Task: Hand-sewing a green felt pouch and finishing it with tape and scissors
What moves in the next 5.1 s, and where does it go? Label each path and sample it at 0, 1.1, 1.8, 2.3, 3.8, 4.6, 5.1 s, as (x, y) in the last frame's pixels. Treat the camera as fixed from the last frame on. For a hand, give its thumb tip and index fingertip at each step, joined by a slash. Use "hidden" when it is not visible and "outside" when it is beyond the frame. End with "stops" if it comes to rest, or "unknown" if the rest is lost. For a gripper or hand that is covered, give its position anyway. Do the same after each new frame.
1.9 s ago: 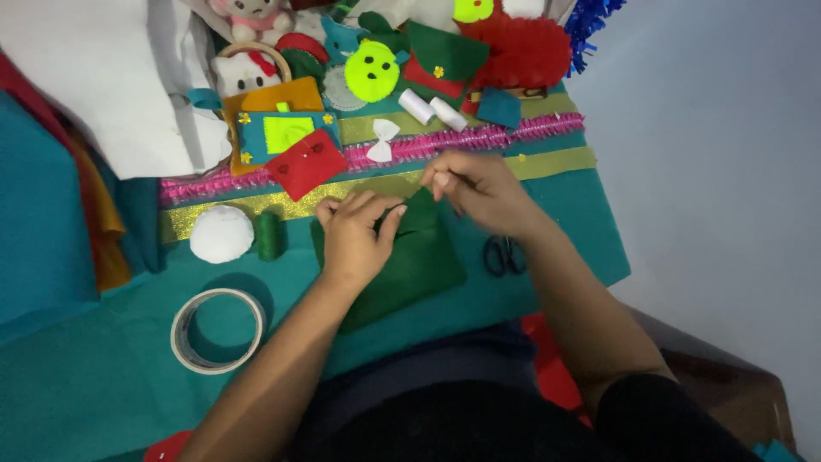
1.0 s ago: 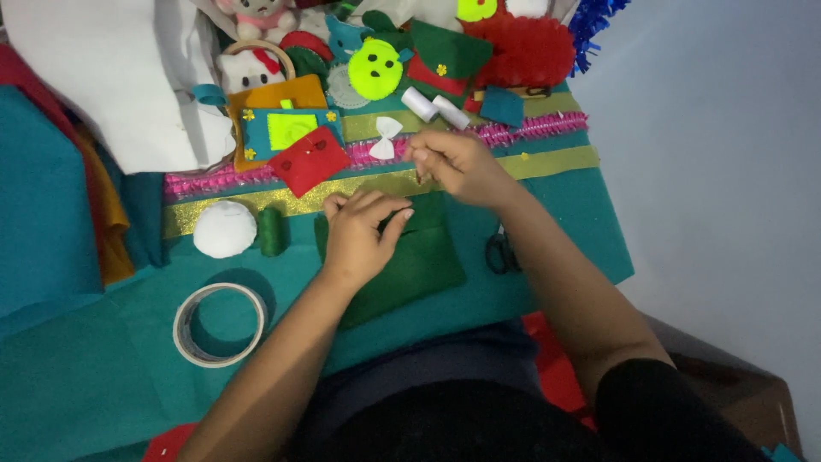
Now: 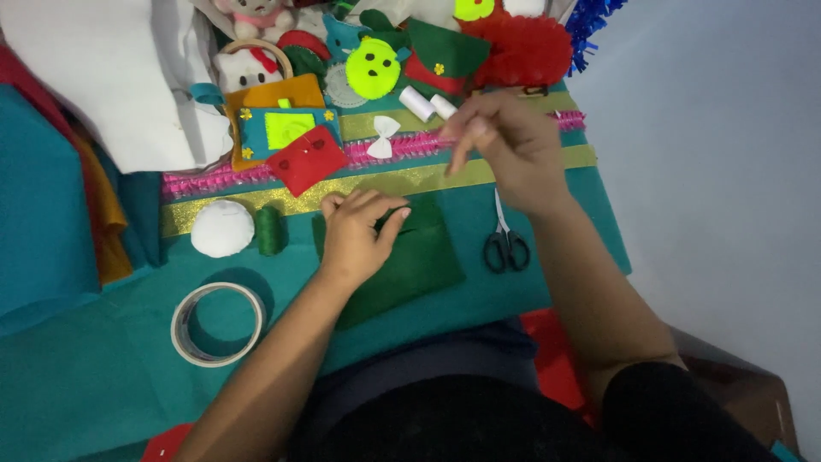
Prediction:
sewing needle with thread: (467, 132) (397, 155) (442, 108) (467, 112) (414, 207) (416, 206) (419, 202)
right hand: (477, 120)/(448, 124) (400, 152)/(393, 167) (449, 92)/(430, 96) (473, 107)/(444, 102) (423, 221)/(416, 224) (422, 220)/(416, 223) (427, 213)/(419, 215)

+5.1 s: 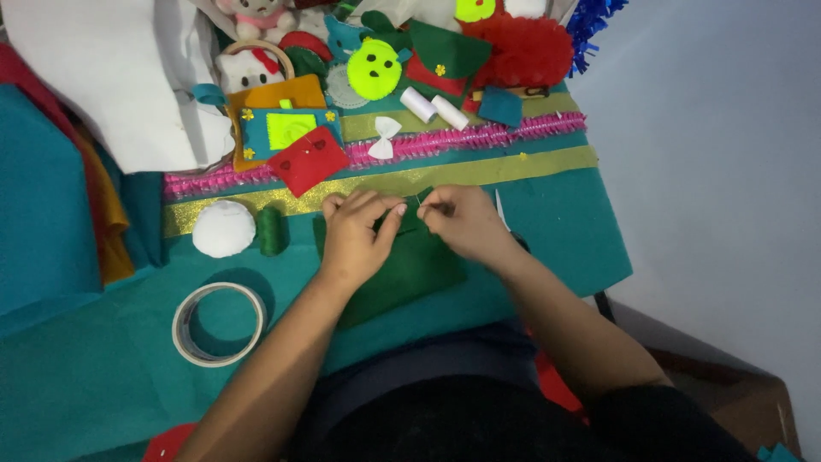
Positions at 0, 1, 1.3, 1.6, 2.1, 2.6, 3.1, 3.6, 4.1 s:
sewing needle with thread: (419, 203) (411, 196) (476, 135) (530, 101) (607, 81) (591, 97) (526, 226) (435, 203) (419, 198)
right hand: (428, 214)/(419, 216) (417, 191)/(416, 188) (483, 134)/(474, 133) (540, 103)/(528, 103) (600, 85)/(595, 89) (594, 97)/(582, 98) (543, 228)/(527, 230) (444, 211)/(436, 202) (430, 210)/(421, 204)

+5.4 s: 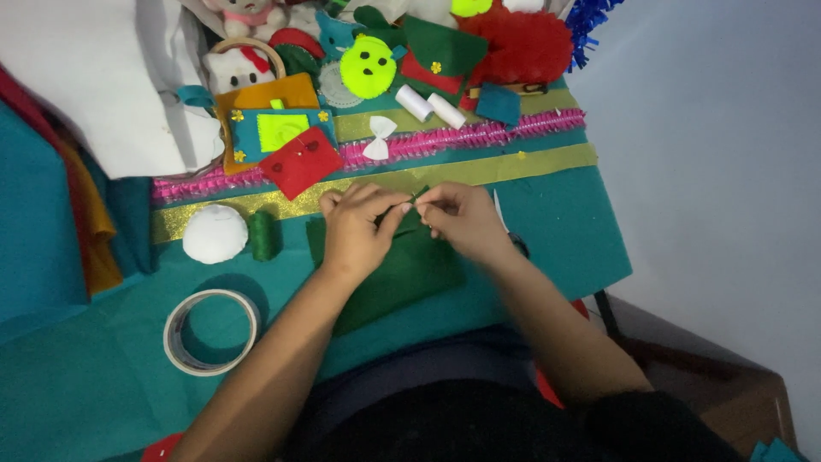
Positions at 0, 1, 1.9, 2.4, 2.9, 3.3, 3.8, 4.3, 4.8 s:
sewing needle with thread: (414, 203) (410, 204) (459, 125) (454, 142) (418, 194) (412, 199) (407, 214) (407, 198) (519, 128)
right hand: (423, 210)/(417, 204) (406, 210)/(433, 177) (474, 121)/(467, 115) (459, 144)/(448, 144) (430, 173)/(425, 184) (425, 183)/(422, 194) (418, 203)/(407, 205) (418, 204)/(406, 196) (536, 130)/(497, 120)

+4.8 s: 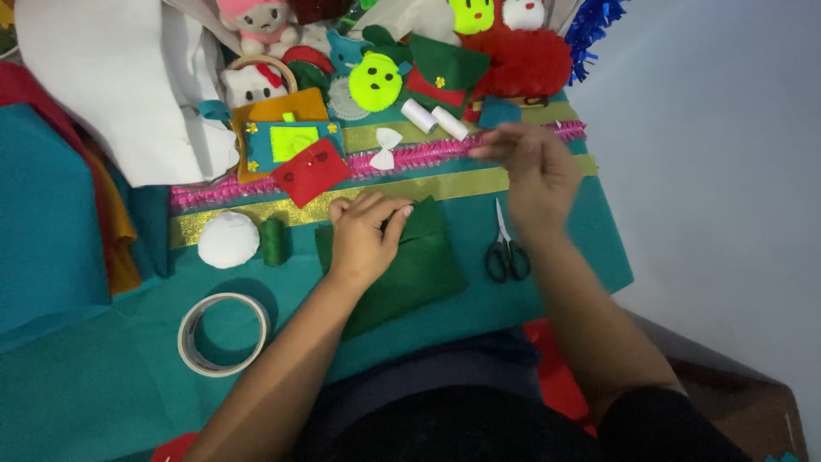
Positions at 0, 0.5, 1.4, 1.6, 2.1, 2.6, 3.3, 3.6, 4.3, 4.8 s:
sewing needle with thread: (518, 139) (565, 119) (429, 206) (426, 207) (424, 209) (424, 213) (420, 202) (421, 208) (461, 135) (473, 142)
right hand: (534, 141)/(497, 131) (582, 117)/(544, 113) (435, 215)/(429, 220) (430, 219)/(424, 222) (427, 211)/(422, 217) (424, 236)/(433, 211) (440, 169)/(453, 170) (410, 194)/(411, 193) (468, 132)/(461, 120) (477, 137)/(473, 136)

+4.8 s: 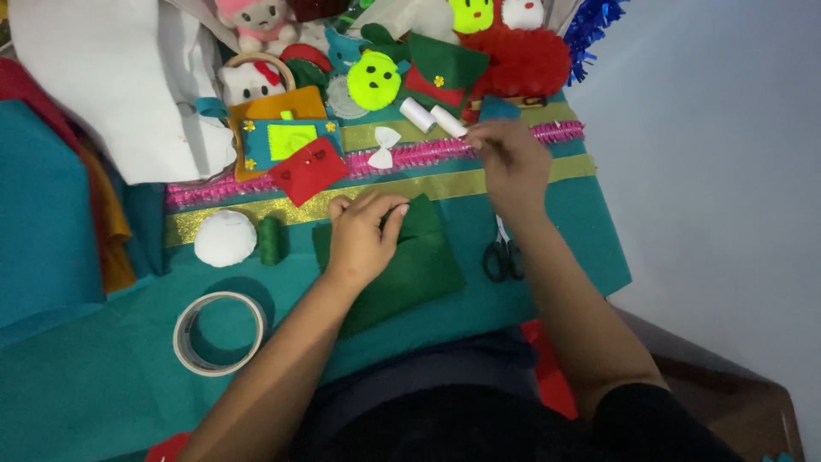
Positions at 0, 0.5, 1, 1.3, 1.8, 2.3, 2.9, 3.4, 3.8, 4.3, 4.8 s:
sewing needle with thread: (472, 141) (430, 192) (429, 210) (430, 212) (431, 197) (423, 214) (420, 203) (523, 136) (554, 129) (448, 186) (426, 201)
right hand: (476, 136)/(472, 135) (441, 183)/(435, 185) (430, 208)/(422, 198) (429, 215)/(417, 193) (442, 192)/(440, 190) (430, 209)/(428, 207) (430, 209)/(413, 204) (531, 137)/(511, 133) (552, 130)/(535, 131) (453, 203)/(439, 183) (430, 217)/(424, 208)

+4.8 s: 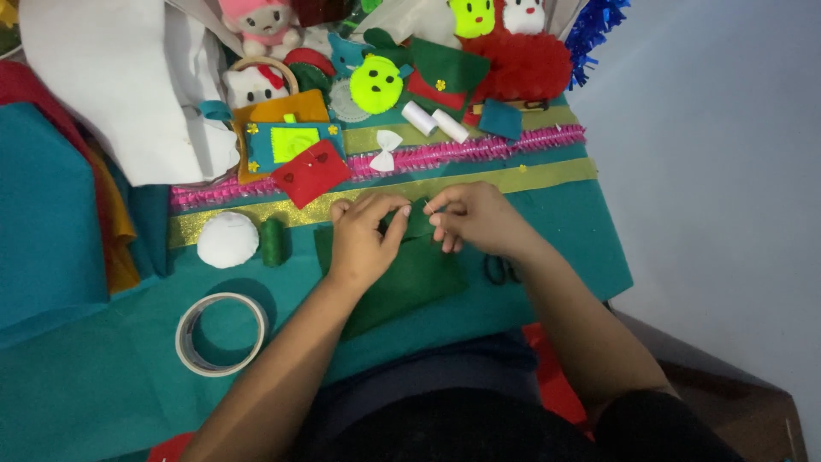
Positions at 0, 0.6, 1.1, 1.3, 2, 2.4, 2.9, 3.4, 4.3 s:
sewing needle with thread: (427, 204) (424, 200) (431, 215) (437, 165) (452, 146) (437, 182) (434, 189) (438, 185) (435, 194)
right hand: (431, 220)/(425, 211) (426, 212)/(439, 194) (414, 200)/(419, 198) (429, 165)/(430, 167) (463, 143)/(456, 135) (445, 178)/(434, 179) (444, 183)/(432, 184) (449, 180)/(435, 182) (443, 184)/(431, 189)

